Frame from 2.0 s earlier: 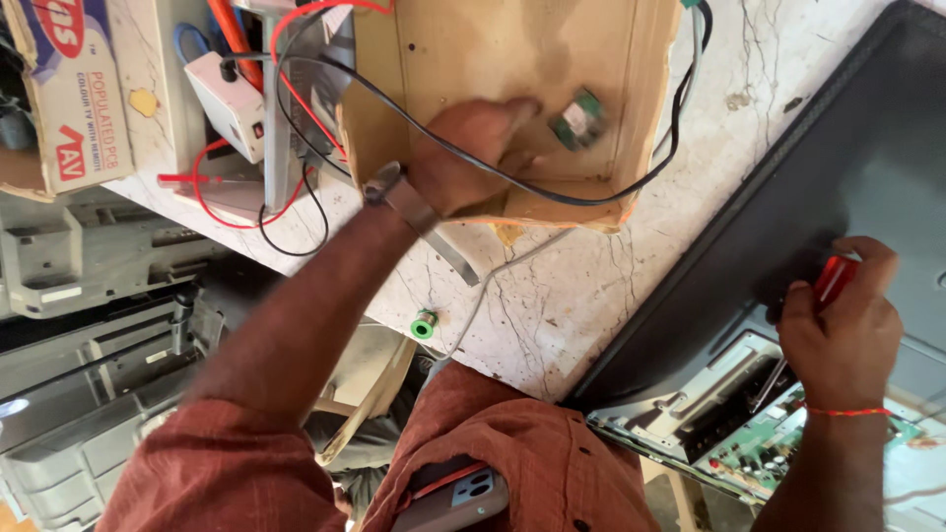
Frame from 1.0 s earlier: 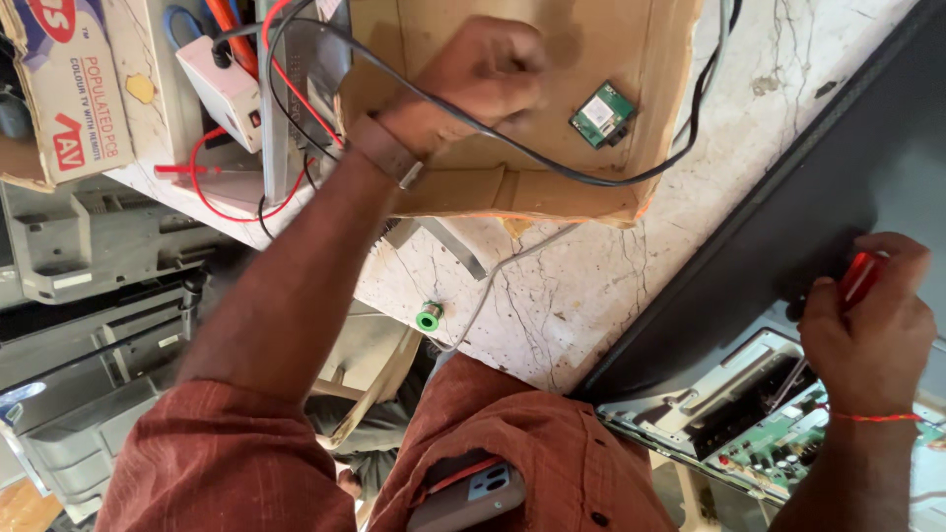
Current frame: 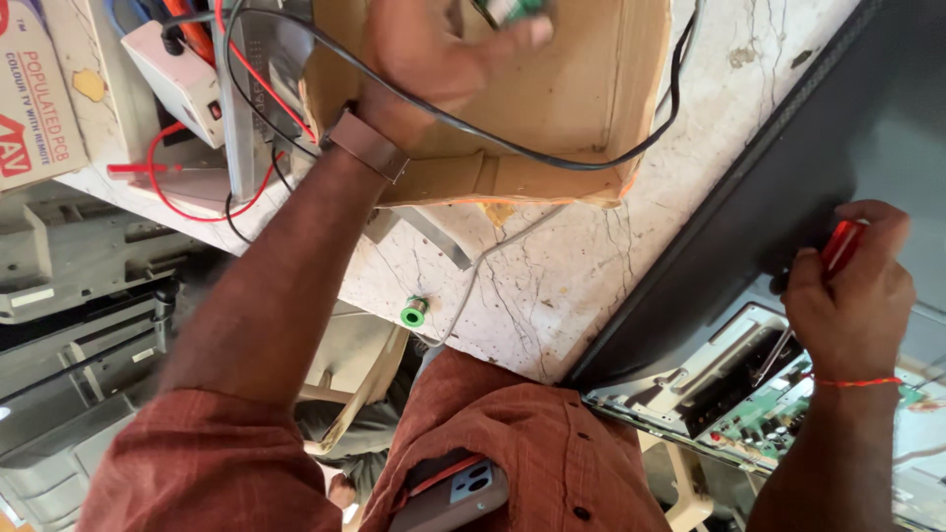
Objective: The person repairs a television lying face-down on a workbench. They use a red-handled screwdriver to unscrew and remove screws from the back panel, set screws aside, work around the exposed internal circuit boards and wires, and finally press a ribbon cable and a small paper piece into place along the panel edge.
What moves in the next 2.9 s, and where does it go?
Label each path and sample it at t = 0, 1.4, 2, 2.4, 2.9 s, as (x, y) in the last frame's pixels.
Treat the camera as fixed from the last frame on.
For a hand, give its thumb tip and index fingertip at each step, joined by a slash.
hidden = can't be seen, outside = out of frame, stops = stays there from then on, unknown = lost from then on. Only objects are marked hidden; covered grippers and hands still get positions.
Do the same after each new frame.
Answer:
red-handled screwdriver: (837, 254) outside outside outside outside
left hand: (533, 26)/outside (666, 412)/(680, 398) (931, 497)/(930, 492) outside outside
right hand: (813, 249)/(851, 216) outside outside outside outside

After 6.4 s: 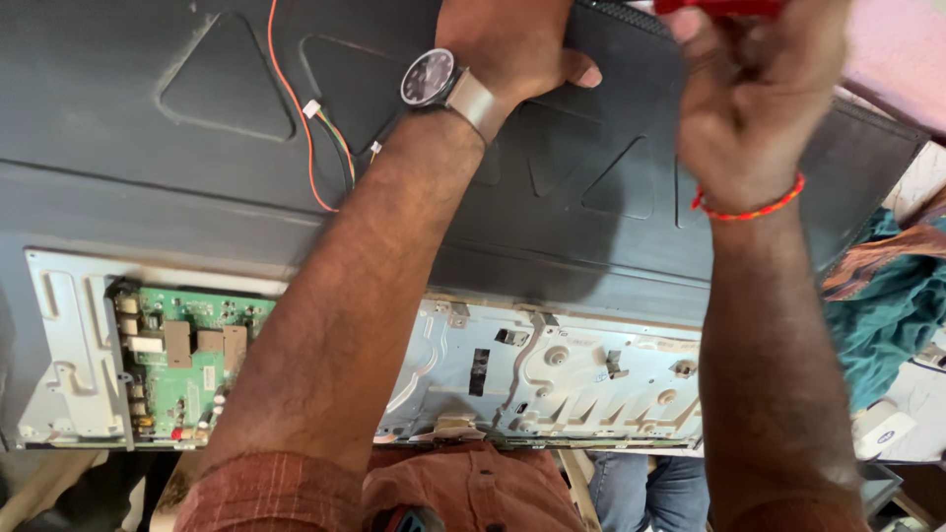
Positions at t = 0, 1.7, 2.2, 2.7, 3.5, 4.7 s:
red-handled screwdriver: (709, 6) hidden hidden hidden (771, 340) (805, 336)
right hand: outside outside/(694, 5) unknown

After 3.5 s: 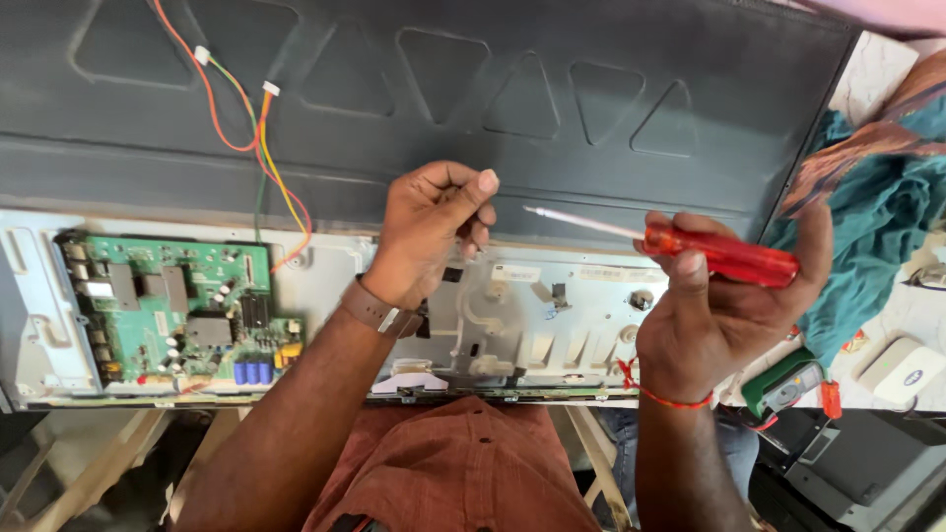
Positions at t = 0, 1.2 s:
red-handled screwdriver: (692, 248) (726, 240)
left hand: (489, 177)/(489, 189) (546, 166)/(572, 163)
right hand: (689, 251)/(809, 219) (716, 240)/(836, 239)

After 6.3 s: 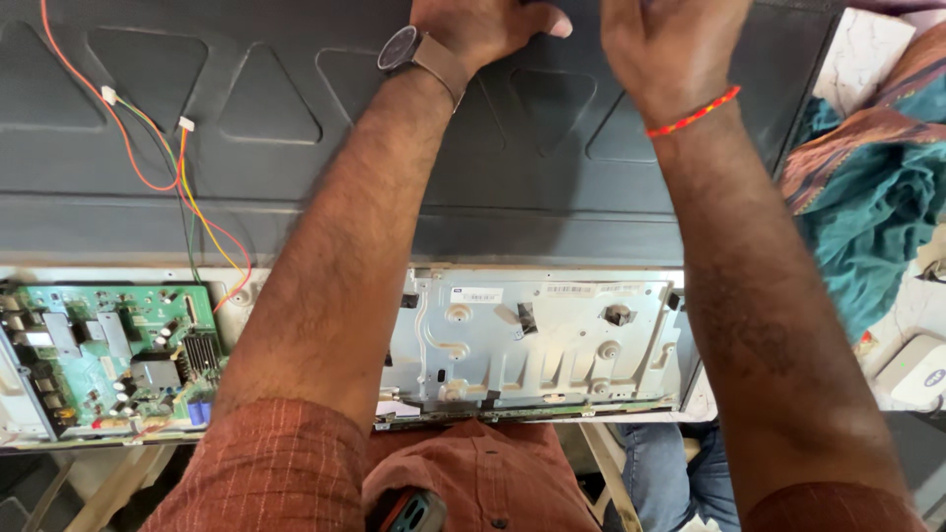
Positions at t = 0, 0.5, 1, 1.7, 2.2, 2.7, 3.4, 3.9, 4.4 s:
red-handled screwdriver: hidden hidden (677, 0) (682, 347) (735, 325) (775, 326) (804, 279) (855, 300) (871, 271)
small screw: hidden hidden hidden hidden (563, 260) (610, 262) (685, 223) (762, 222) (776, 187)

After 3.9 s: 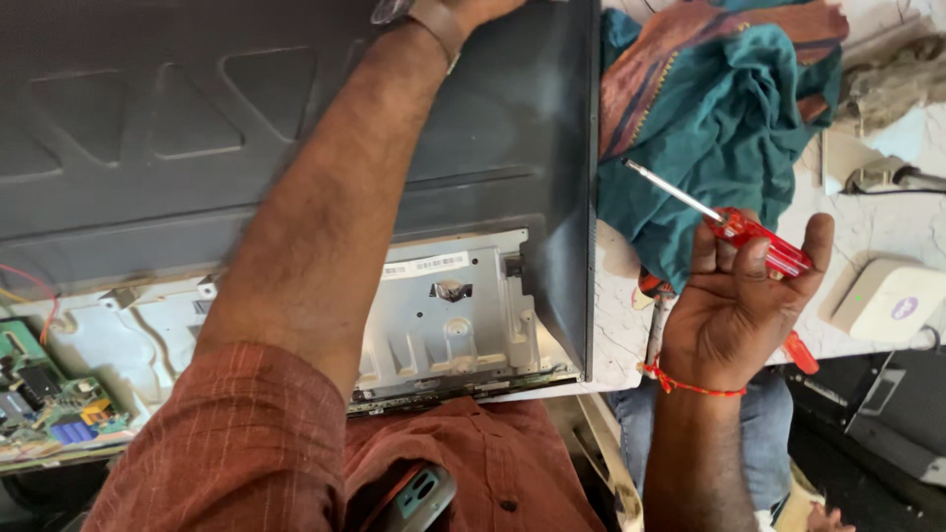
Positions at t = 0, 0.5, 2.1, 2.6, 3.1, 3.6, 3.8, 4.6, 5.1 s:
red-handled screwdriver: (742, 233) (755, 197) hidden hidden hidden hidden hidden hidden outside
small screw: (628, 163) (633, 120) hidden hidden hidden hidden hidden hidden hidden
right hand: (764, 248)/(823, 219) (773, 204)/(843, 187) unknown

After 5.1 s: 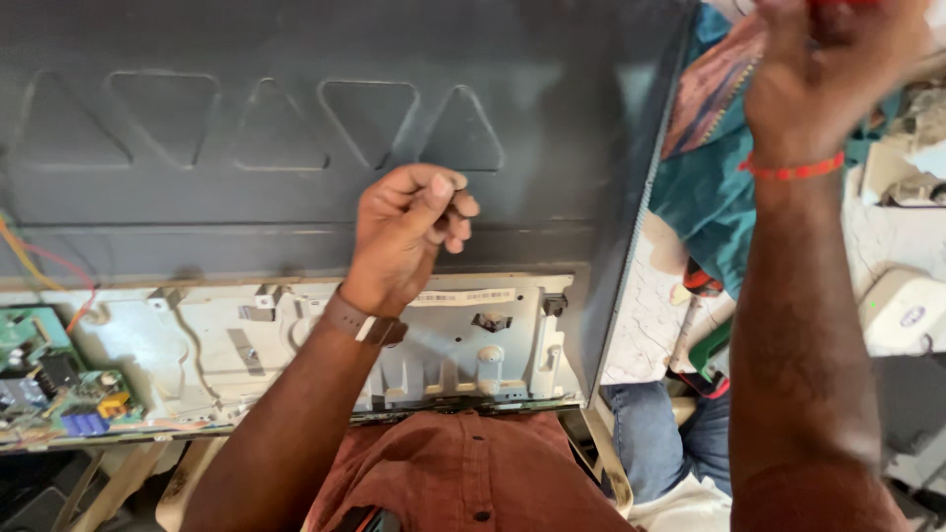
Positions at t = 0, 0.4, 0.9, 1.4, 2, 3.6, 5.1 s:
red-handled screwdriver: (835, 4) (637, 208) (628, 207) (658, 171) outside hidden hidden
small screw: hidden (462, 170) (461, 161) (494, 120) hidden hidden hidden
left hand: (440, 181)/(457, 186) (442, 155)/(466, 153) (445, 159)/(463, 151) (481, 135)/(509, 125) (481, 191)/(506, 167) (419, 207)/(435, 199) (424, 208)/(432, 202)
right hand: (803, 9)/(799, 1) (639, 211)/(775, 163) (623, 211)/(748, 176) (660, 165)/(784, 136) (656, 23)/outside unknown

